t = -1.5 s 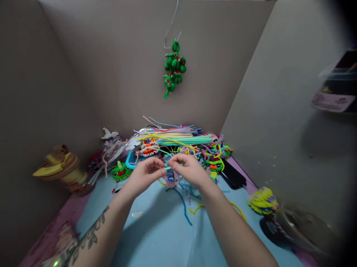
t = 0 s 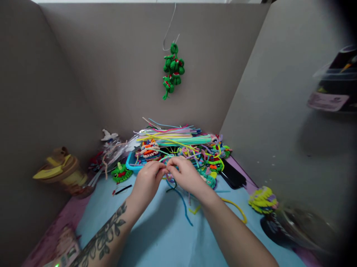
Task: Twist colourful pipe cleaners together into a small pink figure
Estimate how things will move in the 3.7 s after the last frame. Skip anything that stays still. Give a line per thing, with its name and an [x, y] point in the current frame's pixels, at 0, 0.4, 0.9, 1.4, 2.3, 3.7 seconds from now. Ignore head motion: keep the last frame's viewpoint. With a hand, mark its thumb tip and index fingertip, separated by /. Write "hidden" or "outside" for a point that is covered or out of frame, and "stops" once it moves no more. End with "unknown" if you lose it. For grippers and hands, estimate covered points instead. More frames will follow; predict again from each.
pastel pipe cleaner ball frame: [170, 177] [169, 175] [167, 166] [167, 162] [166, 162] [166, 154]
left hand: [164, 169]/[166, 171] [165, 171]/[165, 175] [159, 163]/[158, 169] [166, 168]/[162, 174] [158, 161]/[157, 166] [157, 159]/[157, 155]
right hand: [169, 167]/[169, 173] [169, 167]/[168, 173] [179, 153]/[176, 153] [171, 163]/[169, 164] [180, 153]/[177, 150] [175, 156]/[180, 153]

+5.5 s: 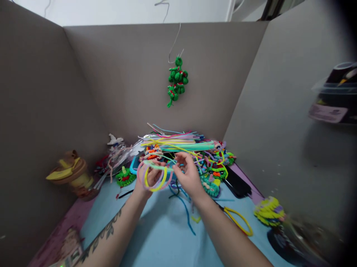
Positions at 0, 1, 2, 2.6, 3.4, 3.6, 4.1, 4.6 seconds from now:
pastel pipe cleaner ball frame: [155, 176] [173, 158] [169, 159] [161, 157] [161, 157] [165, 158] [163, 165] [167, 182]
left hand: [162, 165]/[158, 163] [169, 171]/[168, 169] [165, 171]/[162, 173] [158, 170]/[155, 172] [156, 169]/[156, 172] [158, 170]/[159, 170] [150, 161]/[152, 164] [160, 169]/[157, 176]
right hand: [173, 165]/[176, 155] [179, 157]/[181, 162] [170, 163]/[171, 166] [162, 174]/[165, 171] [163, 173]/[166, 170] [166, 173]/[169, 171] [166, 179]/[171, 177] [184, 157]/[177, 158]

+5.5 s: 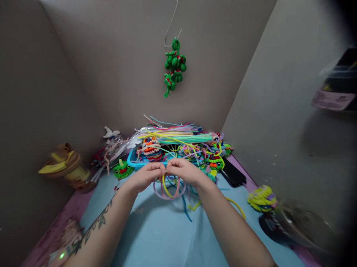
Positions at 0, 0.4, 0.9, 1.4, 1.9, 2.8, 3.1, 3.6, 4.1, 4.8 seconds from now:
pastel pipe cleaner ball frame: [170, 186] [168, 187] [159, 158] [160, 159] [167, 173] [162, 185] [162, 185] [159, 180] [167, 160] [163, 158]
left hand: [165, 173]/[163, 176] [165, 173]/[162, 177] [148, 157]/[147, 158] [153, 160]/[151, 159] [153, 153]/[158, 152] [165, 173]/[164, 177] [165, 173]/[163, 177] [157, 161]/[162, 167] [156, 158]/[158, 156] [153, 157]/[154, 151]
right hand: [166, 169]/[169, 175] [166, 170]/[169, 174] [183, 145]/[178, 148] [174, 148]/[171, 154] [166, 164]/[170, 168] [164, 173]/[167, 174] [165, 174]/[165, 175] [166, 165]/[168, 166] [174, 155]/[175, 156] [175, 154]/[175, 156]

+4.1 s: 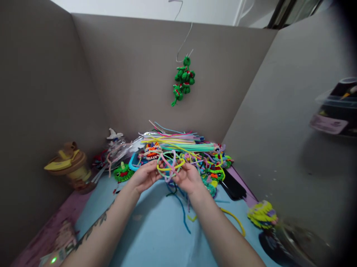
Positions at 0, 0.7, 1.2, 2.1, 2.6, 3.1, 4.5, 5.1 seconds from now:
pastel pipe cleaner ball frame: [170, 166] [167, 164] [166, 165] [164, 160] [170, 155] [168, 156] [168, 156] [162, 158]
left hand: [159, 164]/[161, 162] [156, 162]/[158, 156] [157, 164]/[160, 153] [155, 161]/[154, 152] [163, 165]/[163, 159] [159, 163]/[159, 165] [158, 164]/[160, 164] [159, 172]/[155, 170]

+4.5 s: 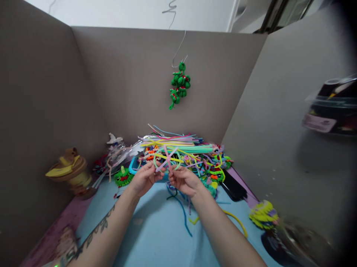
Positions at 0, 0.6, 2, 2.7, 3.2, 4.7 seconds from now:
pastel pipe cleaner ball frame: [167, 159] [162, 162] [160, 223] [155, 220] [157, 221] [156, 223]
left hand: [157, 167]/[160, 167] [159, 176]/[155, 173] [145, 220]/[149, 202] [147, 233]/[146, 200] [153, 237]/[143, 194] [151, 238]/[143, 193]
right hand: [171, 171]/[171, 170] [167, 175]/[167, 172] [171, 212]/[169, 202] [172, 222]/[167, 213] [164, 234]/[164, 196] [163, 236]/[162, 193]

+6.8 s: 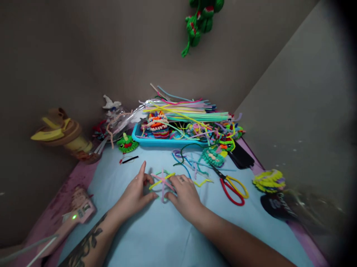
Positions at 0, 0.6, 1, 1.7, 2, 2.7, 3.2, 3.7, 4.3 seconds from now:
bundle of colourful straight pipe cleaners: [185, 111] [185, 111] [185, 111] [185, 111] [185, 111] [180, 111] [183, 100] [182, 114] [181, 115]
left hand: [155, 192]/[145, 161] [153, 188]/[144, 161] [149, 184]/[146, 165] [143, 179]/[142, 166] [141, 178]/[141, 166] [140, 178]/[143, 170] [142, 179]/[146, 173] [144, 179]/[148, 174] [142, 179]/[147, 176]
right hand: [167, 192]/[168, 184] [169, 196]/[170, 178] [171, 184]/[168, 182] unknown

